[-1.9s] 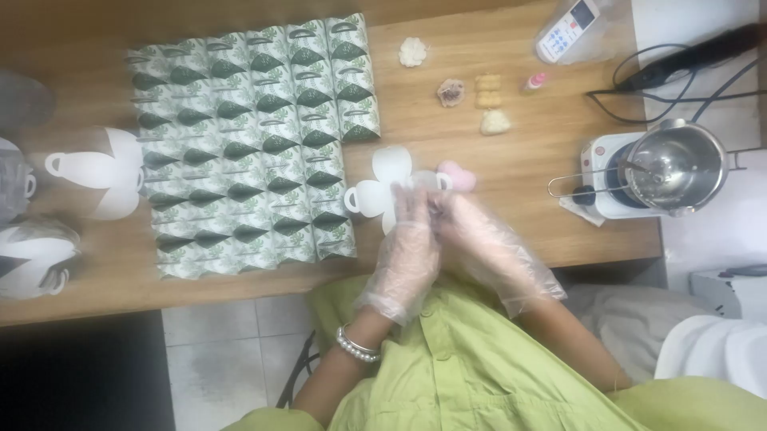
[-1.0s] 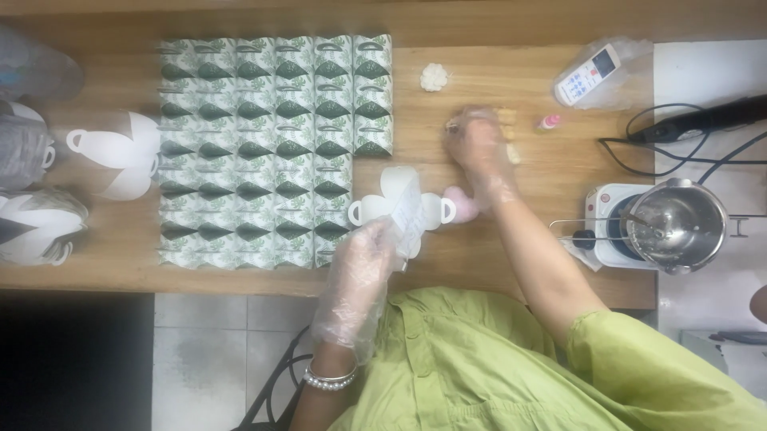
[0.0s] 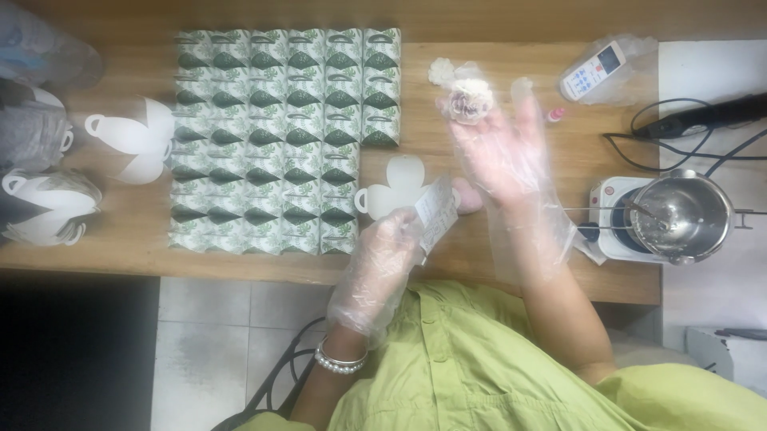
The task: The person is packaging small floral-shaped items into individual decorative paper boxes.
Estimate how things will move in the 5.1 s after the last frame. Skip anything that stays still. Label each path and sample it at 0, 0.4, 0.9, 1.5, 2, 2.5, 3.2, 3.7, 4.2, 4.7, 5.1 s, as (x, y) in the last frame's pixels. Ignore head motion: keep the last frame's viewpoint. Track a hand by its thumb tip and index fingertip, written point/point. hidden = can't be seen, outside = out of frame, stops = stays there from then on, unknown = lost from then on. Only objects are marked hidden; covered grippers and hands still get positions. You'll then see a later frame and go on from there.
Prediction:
white flower-shaped piece with dark purple center: (469, 101) (463, 100) (476, 121) (489, 139) (482, 130) (483, 134) (499, 155) (474, 166) (461, 162) (459, 167) (458, 177)
small clear printed plastic bag: (435, 213) (427, 219) (439, 217) (445, 217) (444, 217) (441, 218) (439, 219) (437, 222) (471, 242) (476, 244) (467, 242)
left hand: (414, 227)/(414, 213) (410, 237)/(412, 219) (421, 234)/(419, 220) (426, 238)/(428, 218) (423, 237)/(427, 216) (424, 233)/(429, 220) (417, 234)/(422, 220) (417, 237)/(425, 223) (452, 237)/(450, 224) (457, 248)/(449, 243) (455, 246)/(446, 184)
right hand: (532, 87)/(470, 77) (524, 90)/(464, 74) (508, 119)/(481, 91) (522, 137)/(499, 123) (509, 140)/(496, 97) (502, 149)/(503, 102) (517, 135)/(488, 102) (493, 170)/(492, 102) (474, 182)/(499, 115) (477, 194)/(525, 138) (454, 195)/(477, 170)

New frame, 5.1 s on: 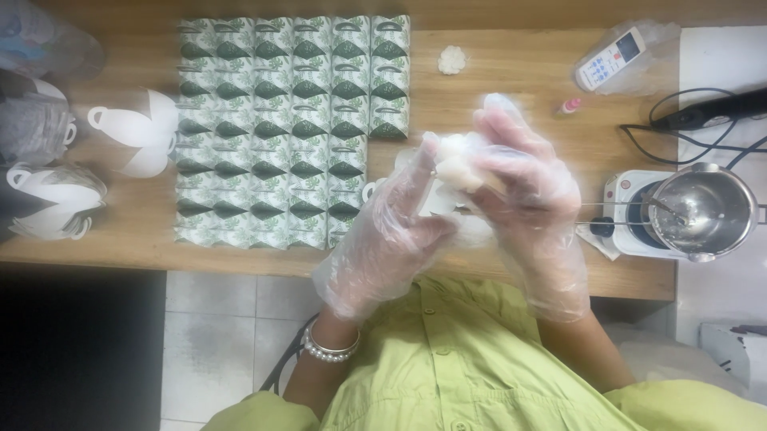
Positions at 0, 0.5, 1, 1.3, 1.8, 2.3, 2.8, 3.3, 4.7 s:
white flower-shaped piece with dark purple center: (459, 163) (463, 161) (456, 162) (469, 153) (466, 145) (465, 143) (471, 136) (476, 142) (445, 166)
small clear printed plastic bag: (467, 230) (467, 230) (465, 229) (470, 229) (464, 226) (449, 206) (457, 204) (396, 172) (424, 154)
left hand: (456, 234)/(447, 170) (458, 231)/(450, 209) (445, 229)/(443, 214) (449, 225)/(443, 220) (440, 214)/(436, 212) (437, 195)/(437, 191) (438, 196)/(442, 188) (393, 167)/(392, 184) (433, 182)/(427, 149)
right hand: (455, 182)/(479, 156) (469, 183)/(525, 127) (453, 191)/(474, 159) (478, 165)/(475, 128) (537, 120)/(467, 117) (535, 118)/(478, 110) (512, 135)/(478, 116) (502, 153)/(480, 110) (451, 179)/(453, 156)

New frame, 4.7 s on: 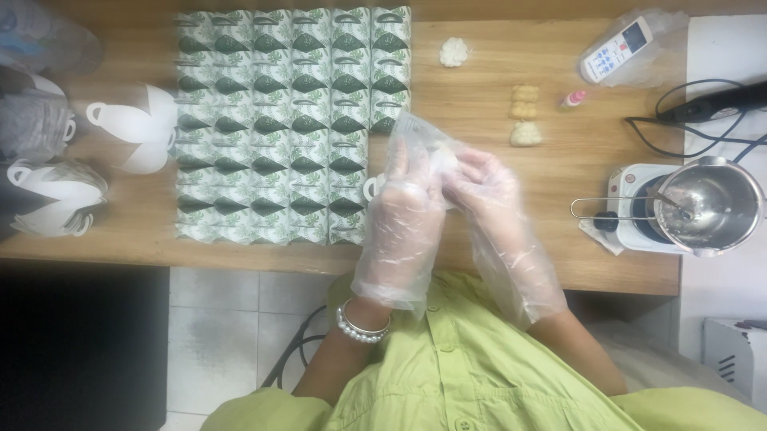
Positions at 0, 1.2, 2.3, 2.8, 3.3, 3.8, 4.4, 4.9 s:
white flower-shaped piece with dark purple center: (443, 162) (438, 159) (440, 191) (450, 183) (443, 184) (456, 173) (453, 189) (454, 204)
small clear printed plastic bag: (422, 150) (432, 150) (446, 191) (476, 191) (470, 187) (474, 160) (468, 171) (457, 185)
left hand: (431, 177)/(425, 144) (466, 201)/(475, 179) (482, 226)/(496, 193) (481, 204)/(475, 148) (456, 186)/(455, 159) (436, 209)/(419, 110) (453, 159)/(460, 151) (461, 190)/(434, 121)
right hand: (449, 175)/(451, 151) (466, 172)/(479, 160) (474, 187)/(468, 169) (488, 180)/(481, 160) (527, 154)/(525, 142) (508, 158)/(499, 150) (539, 126)/(566, 96) (475, 193)/(463, 182)

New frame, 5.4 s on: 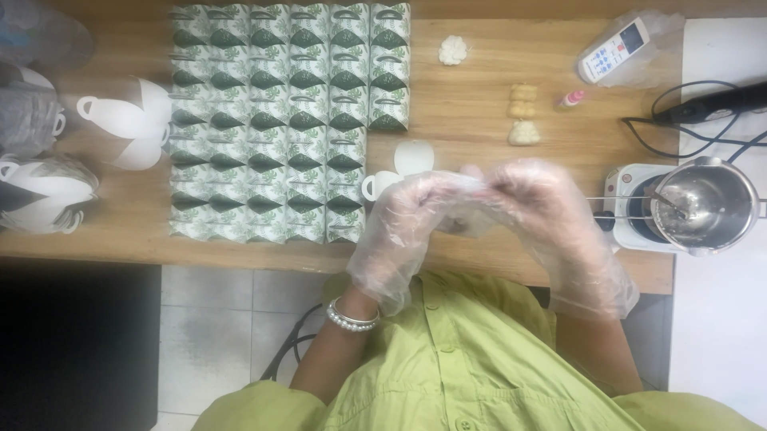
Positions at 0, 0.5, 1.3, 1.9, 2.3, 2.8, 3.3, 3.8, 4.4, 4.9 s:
white flower-shaped piece with dark purple center: (455, 220) (453, 209) (448, 163) (444, 141) (446, 150) (450, 164) (430, 146) (478, 168) (423, 202) (386, 237)
small clear printed plastic bag: (461, 201) (470, 194) (453, 147) (447, 139) (446, 150) (450, 164) (441, 137) (473, 169) (420, 201) (384, 239)
left hand: (458, 189)/(476, 182) (440, 162)/(456, 150) (442, 102)/(453, 102) (472, 166)/(441, 81) (460, 180)/(460, 120) (469, 189)/(462, 158) (454, 153)/(436, 136) (421, 174)/(429, 171) (377, 126)/(298, 120) (381, 95)/(325, 96)
right hand: (476, 198)/(473, 194) (525, 135)/(517, 127) (441, 198)/(449, 133) (457, 165)/(466, 123) (441, 177)/(457, 168) (450, 184)/(456, 160) (473, 168)/(465, 135) (474, 179)/(468, 163) (425, 208)/(408, 193) (381, 254)/(368, 253)

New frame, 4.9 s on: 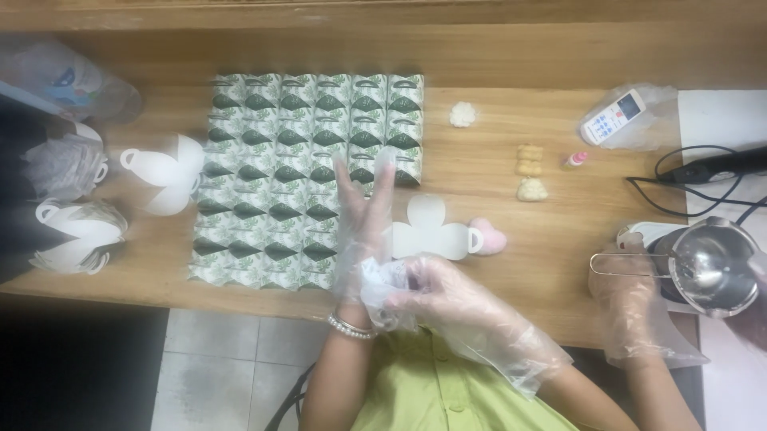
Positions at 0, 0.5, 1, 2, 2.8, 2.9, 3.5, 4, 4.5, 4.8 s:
white flower-shaped piece with dark purple center: (388, 285) (447, 229) (422, 241) (425, 244) (431, 250) (432, 250) (429, 248) hidden hidden hidden
small clear printed plastic bag: (386, 287) (445, 229) (422, 241) (425, 244) (431, 250) (432, 250) (429, 248) hidden hidden hidden
left hand: (386, 159)/(337, 156) (375, 215)/(359, 208) (393, 247)/(370, 222) (421, 252)/(414, 207) (430, 265)/(430, 240) (432, 263)/(429, 240) (428, 260)/(427, 241) (431, 261)/(420, 234) (430, 266)/(417, 228) (431, 282)/(407, 230)
right hand: (383, 302)/(371, 301) (447, 232)/(438, 221) (412, 235)/(413, 243) (425, 253)/(432, 239) (434, 255)/(430, 240) (442, 260)/(441, 247) (454, 247)/(455, 234) (432, 265)/(430, 247) (427, 253)/(423, 245) (440, 258)/(435, 249)

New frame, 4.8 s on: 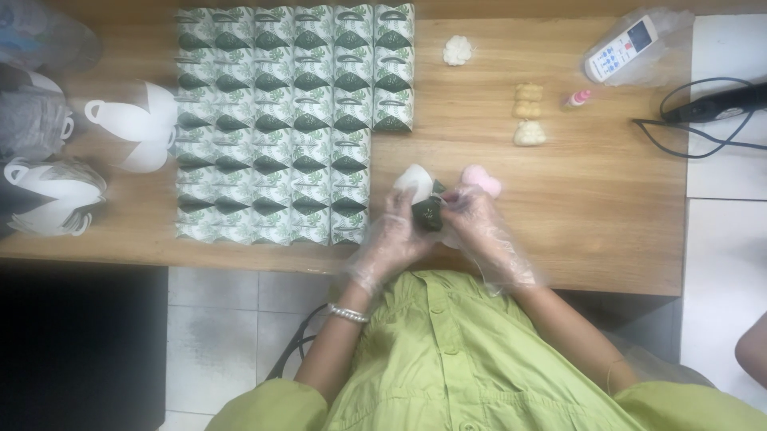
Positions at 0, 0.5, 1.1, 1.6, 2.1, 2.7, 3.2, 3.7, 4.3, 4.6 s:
green leaf-print paper box with white petal flaps: (429, 207) (432, 203) (443, 207) (444, 207) (451, 211) (457, 212) (465, 212) (475, 219) (434, 181) (432, 183)
left hand: (435, 237)/(409, 182) (411, 183)/(408, 171) (432, 217)/(441, 189) (444, 215)/(453, 202) (446, 216)/(453, 202) (452, 214)/(456, 200) (447, 206)/(456, 194) (461, 209)/(462, 206) (418, 173)/(426, 166) (537, 225)/(520, 226)
right hand: (445, 211)/(440, 203) (445, 214)/(446, 209) (453, 216)/(446, 205) (453, 217)/(447, 207) (461, 225)/(458, 212) (475, 223)/(477, 211) (517, 217)/(486, 214) (522, 216)/(496, 215) (543, 187)/(538, 157) (539, 134)/(545, 122)

